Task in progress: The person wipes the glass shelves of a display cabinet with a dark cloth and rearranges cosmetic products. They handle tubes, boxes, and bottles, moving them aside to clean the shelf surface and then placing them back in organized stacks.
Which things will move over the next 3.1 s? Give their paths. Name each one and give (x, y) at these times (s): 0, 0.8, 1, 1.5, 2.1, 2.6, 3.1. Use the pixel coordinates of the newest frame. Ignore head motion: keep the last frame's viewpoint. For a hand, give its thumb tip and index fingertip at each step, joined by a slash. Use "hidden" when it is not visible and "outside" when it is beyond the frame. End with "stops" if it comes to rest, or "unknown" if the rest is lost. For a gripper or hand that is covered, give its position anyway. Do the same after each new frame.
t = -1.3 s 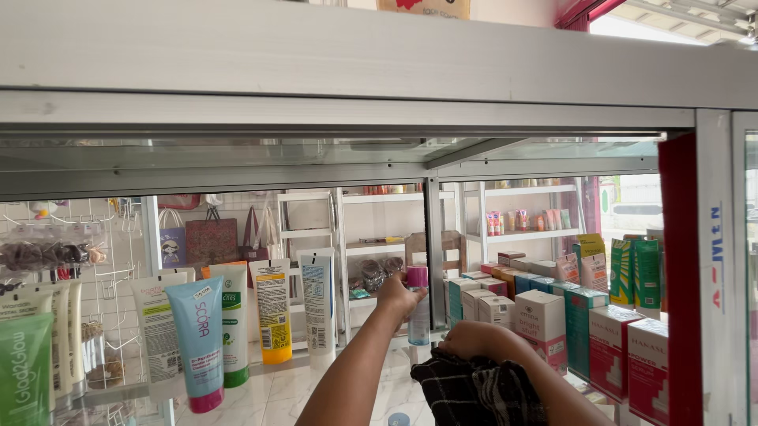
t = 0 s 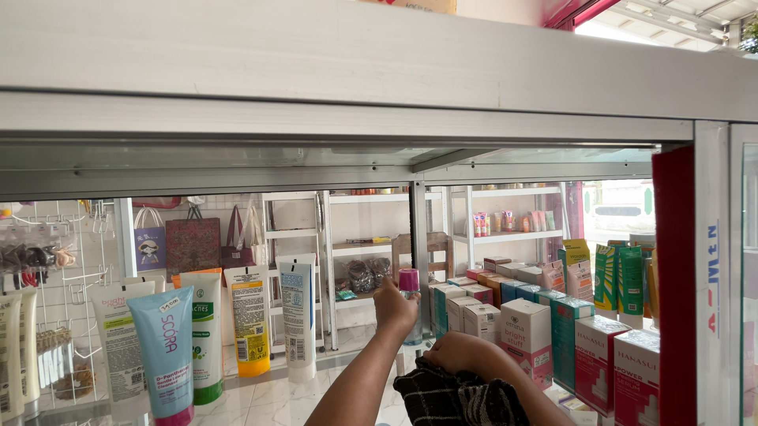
dark plaid cloth: (456, 398) outside outside hidden hidden hidden hidden
clear bottle with magenta cap: (411, 308) (423, 383) outside outside hidden hidden hidden
left hand: (418, 296)/(396, 287) (468, 279)/(433, 290) (520, 318)/(480, 337) unknown
right hand: (424, 355)/(437, 365) (443, 313)/(458, 311) (501, 358)/(514, 346) outside outside unknown

